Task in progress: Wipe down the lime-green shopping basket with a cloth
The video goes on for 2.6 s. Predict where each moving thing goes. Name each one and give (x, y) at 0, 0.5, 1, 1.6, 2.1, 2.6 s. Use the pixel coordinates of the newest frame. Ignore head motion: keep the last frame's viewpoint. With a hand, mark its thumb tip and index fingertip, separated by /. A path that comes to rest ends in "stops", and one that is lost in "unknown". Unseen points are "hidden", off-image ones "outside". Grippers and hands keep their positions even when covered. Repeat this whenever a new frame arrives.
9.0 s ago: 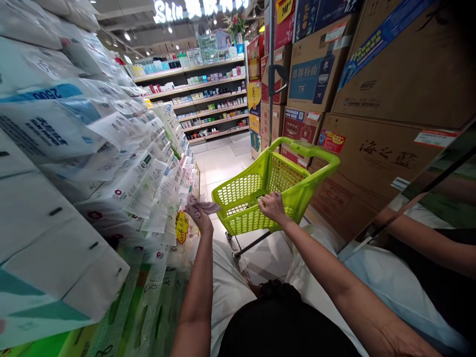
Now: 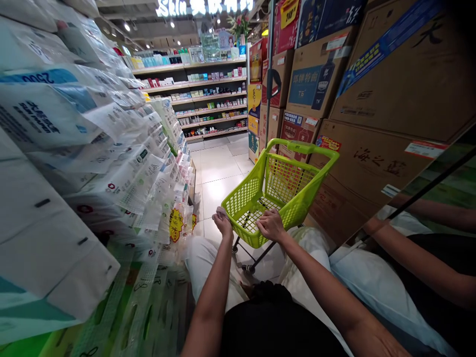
lime-green wheeled shopping basket: (271, 198) (272, 197) (272, 196) (269, 195) (262, 194) (257, 197)
pale purple cloth: (223, 211) (223, 206) (220, 205) (231, 215) (232, 196) (236, 215)
right hand: (255, 221)/(260, 229) (257, 220)/(262, 228) (256, 221)/(261, 228) (266, 221)/(269, 227) (260, 226)/(267, 232) (265, 230)/(274, 235)

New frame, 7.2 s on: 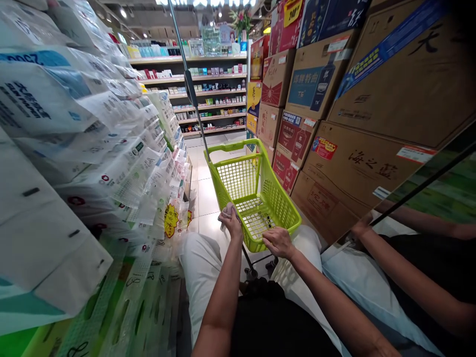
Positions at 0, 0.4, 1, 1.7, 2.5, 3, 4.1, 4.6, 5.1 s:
lime-green wheeled shopping basket: (252, 198) (249, 200) (249, 201) (253, 200) (254, 200) (252, 199) (247, 194) stops
pale purple cloth: hidden (224, 215) (221, 207) (224, 206) (210, 189) (210, 175) (213, 174) (201, 178) (201, 177)
right hand: (262, 239)/(266, 244) (259, 236)/(265, 244) (254, 238)/(256, 242) (259, 239)/(263, 244) (258, 241)/(264, 245) (259, 242)/(265, 246) (258, 219)/(258, 216) stops

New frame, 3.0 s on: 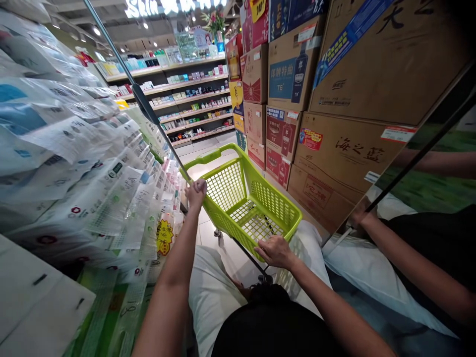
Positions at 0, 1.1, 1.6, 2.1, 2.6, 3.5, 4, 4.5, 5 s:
pale purple cloth: (199, 184) (203, 183) (190, 189) (191, 187) (199, 197) (220, 213) (232, 222) (227, 221) (224, 218)
left hand: (203, 191)/(200, 187) (203, 188)/(203, 184) (194, 192)/(187, 190) (194, 193)/(186, 190) (195, 194)/(194, 193) unknown
right hand: (256, 248)/(263, 250) (253, 223)/(254, 220) (254, 223)/(254, 219) (255, 224)/(255, 220) (256, 224)/(256, 220) (257, 225)/(258, 222) (258, 225)/(258, 223) (259, 225)/(259, 224) (264, 221)/(264, 218)

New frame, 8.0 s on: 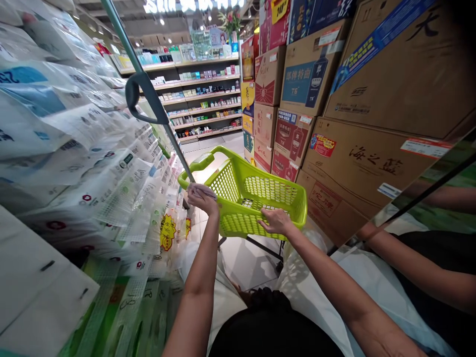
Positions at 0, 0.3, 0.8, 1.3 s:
pale purple cloth: (201, 192) (185, 188) (188, 189) (193, 187)
left hand: (198, 194)/(195, 192) (183, 186)/(182, 185) (192, 187)/(192, 182) (195, 185)/(185, 180)

